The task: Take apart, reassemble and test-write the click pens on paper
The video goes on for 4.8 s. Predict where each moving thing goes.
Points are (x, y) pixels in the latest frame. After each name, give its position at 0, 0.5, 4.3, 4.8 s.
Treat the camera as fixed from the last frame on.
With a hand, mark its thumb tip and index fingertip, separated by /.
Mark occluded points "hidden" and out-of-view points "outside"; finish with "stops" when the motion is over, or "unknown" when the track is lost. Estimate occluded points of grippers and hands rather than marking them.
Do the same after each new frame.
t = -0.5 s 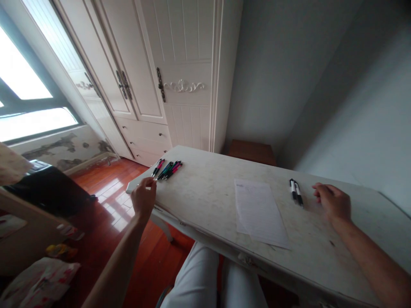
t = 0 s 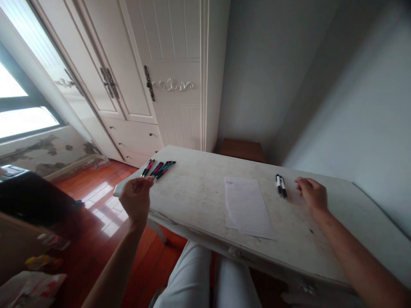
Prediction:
green click pen (barrel): (161, 174) (233, 174) (238, 181) (239, 181)
left hand: (151, 177)/(147, 180) (224, 179)/(225, 179) unknown
right hand: (298, 179)/(296, 182) (283, 177)/(277, 181) (241, 195)/(237, 191) (241, 195)/(236, 190)

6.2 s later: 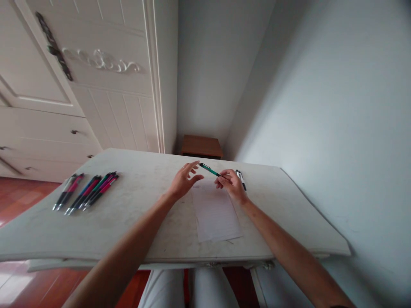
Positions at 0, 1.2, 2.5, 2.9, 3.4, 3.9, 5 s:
green click pen (barrel): (211, 170) (208, 179) (209, 177) (211, 179) (210, 180) (211, 177) (210, 176)
left hand: (203, 176)/(200, 163) (200, 173)/(197, 173) (207, 180)/(201, 176) (204, 178)/(196, 187) (203, 175)/(194, 189) (202, 174)/(200, 175) (203, 177)/(200, 176)
right hand: (219, 177)/(222, 175) (227, 171)/(228, 183) (228, 172)/(228, 184) (229, 172)/(230, 184) (228, 174)/(229, 187) (230, 172)/(230, 185) (230, 171)/(230, 183)

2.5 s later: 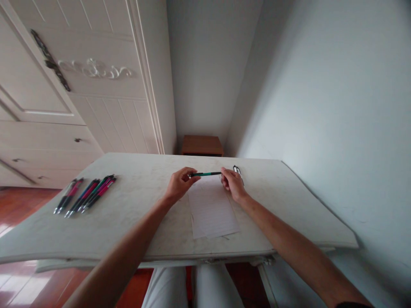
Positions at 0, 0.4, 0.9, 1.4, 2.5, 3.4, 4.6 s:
green click pen (barrel): (203, 175) (205, 176) (204, 177) (205, 174) (204, 173) (204, 171) (195, 167)
left hand: (201, 177)/(196, 174) (197, 175)/(191, 185) (196, 172)/(189, 187) (195, 171)/(194, 173) (197, 175)/(195, 174) (198, 175)/(195, 170) (186, 163)/(186, 167)
right hand: (222, 168)/(224, 180) (223, 167)/(225, 180) (222, 170)/(224, 183) (223, 168)/(225, 180) (224, 167)/(225, 179) (224, 167)/(224, 177) (219, 174)/(213, 174)

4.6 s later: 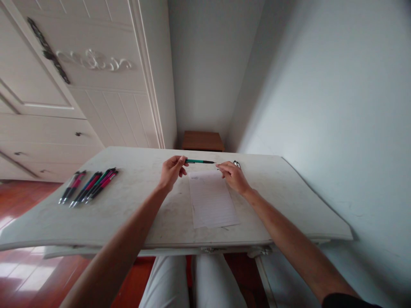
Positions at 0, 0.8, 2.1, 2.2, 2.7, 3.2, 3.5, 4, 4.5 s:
green click pen (barrel): (195, 161) (196, 165) (203, 167) stops
small silver pen tip: (217, 166) (215, 176) stops
left hand: (186, 157)/(187, 161) (187, 157)/(188, 161) (200, 168)/(195, 166) (200, 168)/(195, 166) (196, 166)/(195, 169) (194, 167)/(189, 176) (194, 162)/(186, 175) (197, 166)/(195, 164) (193, 162)/(193, 165)
right hand: (219, 168)/(213, 168) (214, 175)/(211, 175) (222, 162)/(218, 173) (221, 163)/(217, 173) (218, 167)/(215, 175) (217, 169)/(215, 178) (215, 172)/(213, 178) (218, 168)/(216, 175) (218, 169)/(216, 176)

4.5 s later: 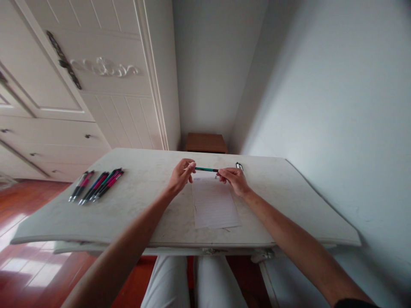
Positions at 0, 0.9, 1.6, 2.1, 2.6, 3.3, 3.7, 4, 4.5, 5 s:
green click pen (barrel): (204, 169) (206, 168) (204, 169) (205, 168) (203, 169) (204, 168) (197, 168) (196, 164) (192, 165) (190, 167)
black pen grip section: hidden hidden hidden hidden hidden hidden (216, 170) (219, 166) (225, 162) (224, 164)
thin pen ink refill: hidden hidden hidden hidden hidden hidden hidden (211, 165) (217, 160) (217, 163)
left hand: (195, 163)/(196, 166) (199, 167)/(196, 172) (196, 163)/(193, 175) (200, 169)/(196, 170) (194, 163)/(190, 178) (200, 167)/(196, 171) (189, 159)/(188, 176) (188, 158)/(189, 171) (185, 158)/(186, 161) (185, 164)/(189, 165)
right hand: (219, 170)/(218, 177) (221, 169)/(219, 176) (221, 169)/(219, 176) (221, 168)/(219, 175) (220, 170)/(218, 177) (221, 170)/(218, 176) (221, 170)/(219, 176) (223, 167)/(223, 173) (229, 163)/(227, 167) (228, 165)/(227, 170)

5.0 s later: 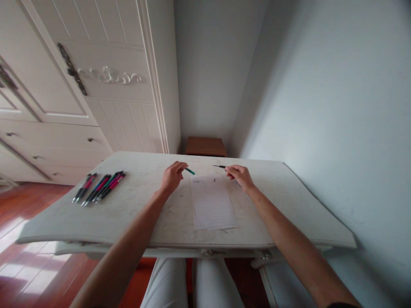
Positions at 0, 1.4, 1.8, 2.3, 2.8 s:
black pen grip section: (222, 167) (213, 174) (219, 167) (229, 169) (229, 174)
thin pen ink refill: (216, 166) (204, 174) (205, 169) stops
left hand: (185, 167)/(188, 168) (199, 176)/(200, 172) (195, 171)/(195, 174) stops
right hand: (226, 168)/(226, 172) (216, 177)/(215, 177) (223, 169)/(221, 168) (229, 166)/(228, 166) (228, 171)/(229, 175)

